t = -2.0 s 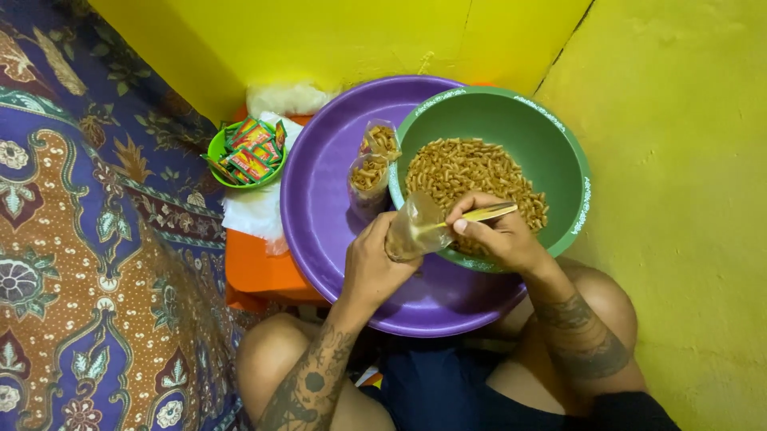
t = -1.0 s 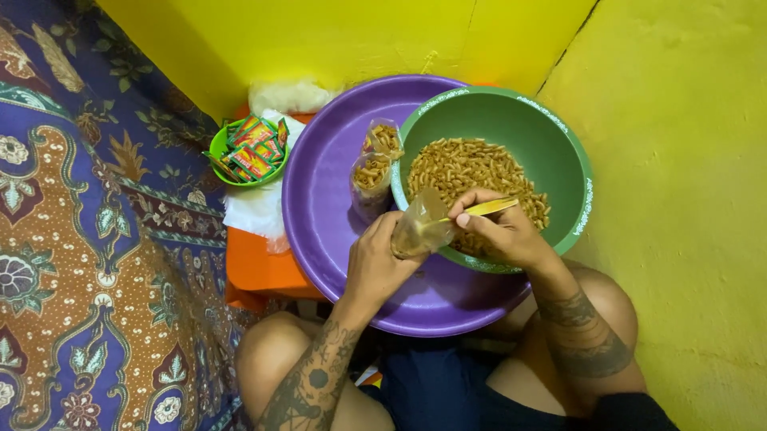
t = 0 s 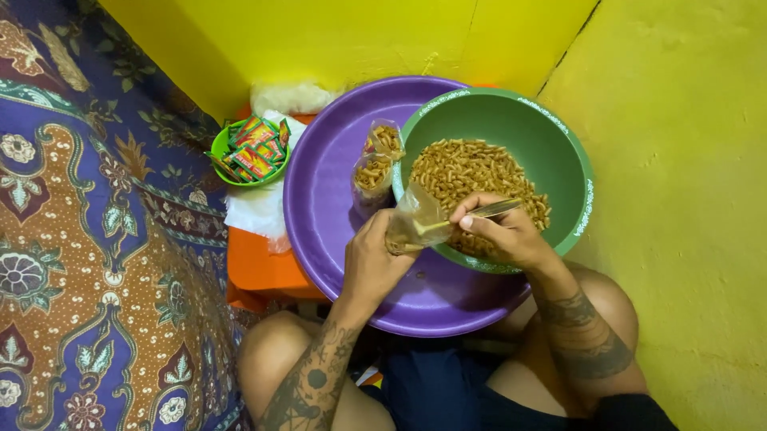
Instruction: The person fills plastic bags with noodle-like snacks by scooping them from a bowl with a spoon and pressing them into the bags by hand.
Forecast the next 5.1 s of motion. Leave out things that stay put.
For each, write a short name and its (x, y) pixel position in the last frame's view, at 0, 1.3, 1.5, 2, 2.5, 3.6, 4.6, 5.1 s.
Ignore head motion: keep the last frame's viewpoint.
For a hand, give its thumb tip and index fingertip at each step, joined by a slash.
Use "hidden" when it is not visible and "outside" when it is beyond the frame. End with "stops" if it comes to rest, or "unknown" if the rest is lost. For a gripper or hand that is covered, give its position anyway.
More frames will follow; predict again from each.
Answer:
right hand: (455, 223)/(447, 215) (443, 232)/(436, 229) (463, 218)/(456, 212) (457, 217)/(449, 213) (460, 209)/(450, 205) (450, 222)/(440, 220) (442, 232)/(432, 228) (440, 231)/(431, 227)

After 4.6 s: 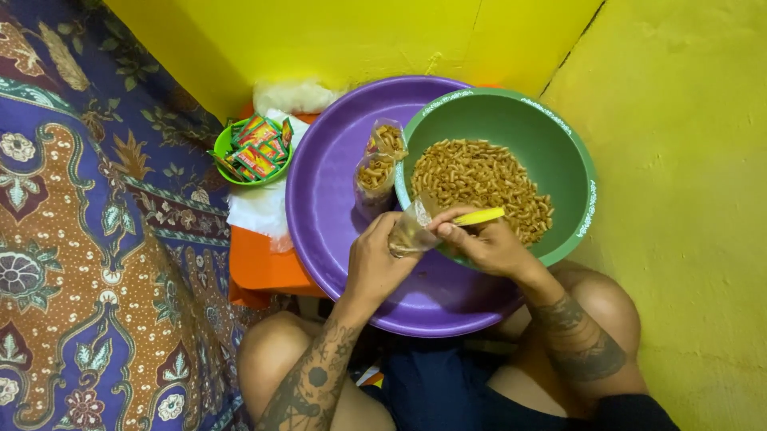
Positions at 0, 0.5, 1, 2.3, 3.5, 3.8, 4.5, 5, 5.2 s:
metal spoon: (445, 224) (446, 221) (527, 186) (484, 179) (461, 217) (445, 215) (455, 217) (455, 215) (446, 220)
right hand: (441, 232)/(431, 229) (439, 231)/(431, 227) (554, 185)/(520, 182) (482, 174)/(483, 196) (457, 218)/(452, 213) (443, 219)/(438, 214) (460, 224)/(455, 219) (455, 220)/(448, 212) (446, 230)/(440, 225)

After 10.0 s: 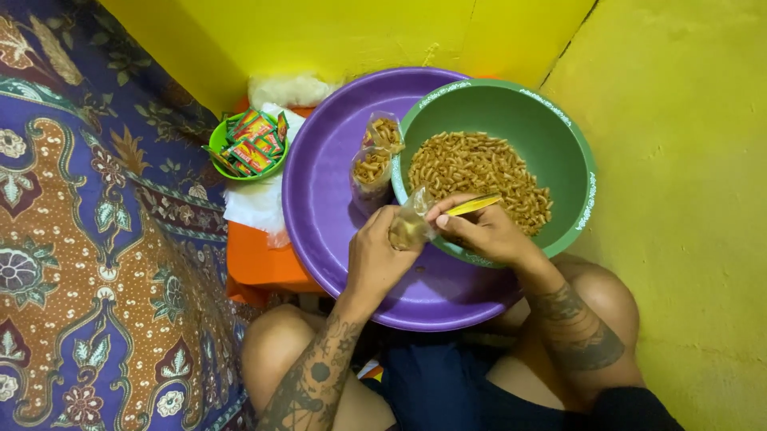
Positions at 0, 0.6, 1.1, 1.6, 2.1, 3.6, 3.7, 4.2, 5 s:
metal spoon: (441, 214) (458, 203) (457, 202) (447, 207) (455, 209) (466, 205) (455, 212) (453, 209) (464, 200)
left hand: (418, 239)/(410, 219) (423, 237)/(410, 222) (422, 238)/(411, 224) (420, 240)/(408, 221) (430, 258)/(412, 226) (417, 233)/(405, 217) stops
right hand: (440, 227)/(432, 221) (458, 207)/(450, 199) (458, 204)/(445, 203) (444, 216)/(432, 214) (444, 214)/(434, 211) (486, 194)/(470, 200) (466, 205)/(454, 209) (464, 199)/(451, 205) (480, 194)/(465, 193)

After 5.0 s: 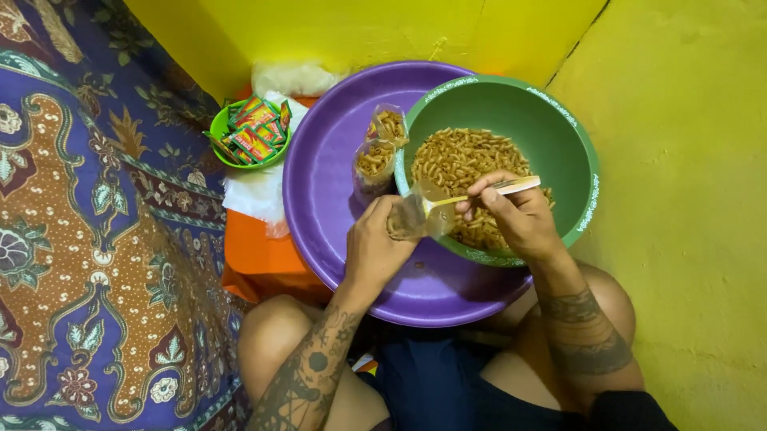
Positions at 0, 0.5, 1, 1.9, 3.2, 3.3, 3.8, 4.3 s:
clear plastic snack bag: (418, 214) (412, 212) (343, 195) (395, 204) (413, 218) (411, 223) (422, 239) (415, 219)
metal spoon: (469, 196) (507, 169) (526, 153) (509, 165) (466, 213) (461, 213) (468, 215) (471, 200)
left hand: (422, 228)/(406, 210) (419, 228)/(403, 208) (377, 203)/(343, 180) (412, 224)/(384, 195) (441, 238)/(420, 206) (441, 242)/(421, 207) (435, 276)/(425, 231) (422, 247)/(407, 218)
right hand: (485, 190)/(470, 190) (528, 165)/(511, 164) (534, 153)/(531, 155) (517, 151)/(501, 180) (449, 217)/(438, 208) (440, 216)/(427, 208) (446, 218)/(439, 214) (477, 195)/(468, 195)

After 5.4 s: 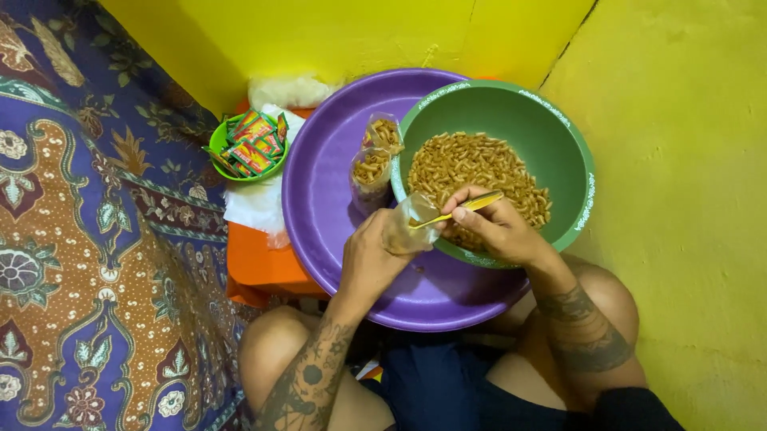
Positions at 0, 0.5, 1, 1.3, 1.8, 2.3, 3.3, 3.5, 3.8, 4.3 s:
right hand: (455, 212)/(443, 210) (443, 221)/(435, 218) (448, 222)/(440, 223) (443, 225)/(436, 221) (440, 223)/(433, 219) (440, 220)/(434, 216) (433, 223)/(433, 215) (442, 223)/(445, 211) (430, 226)/(428, 220) (435, 223)/(431, 218)

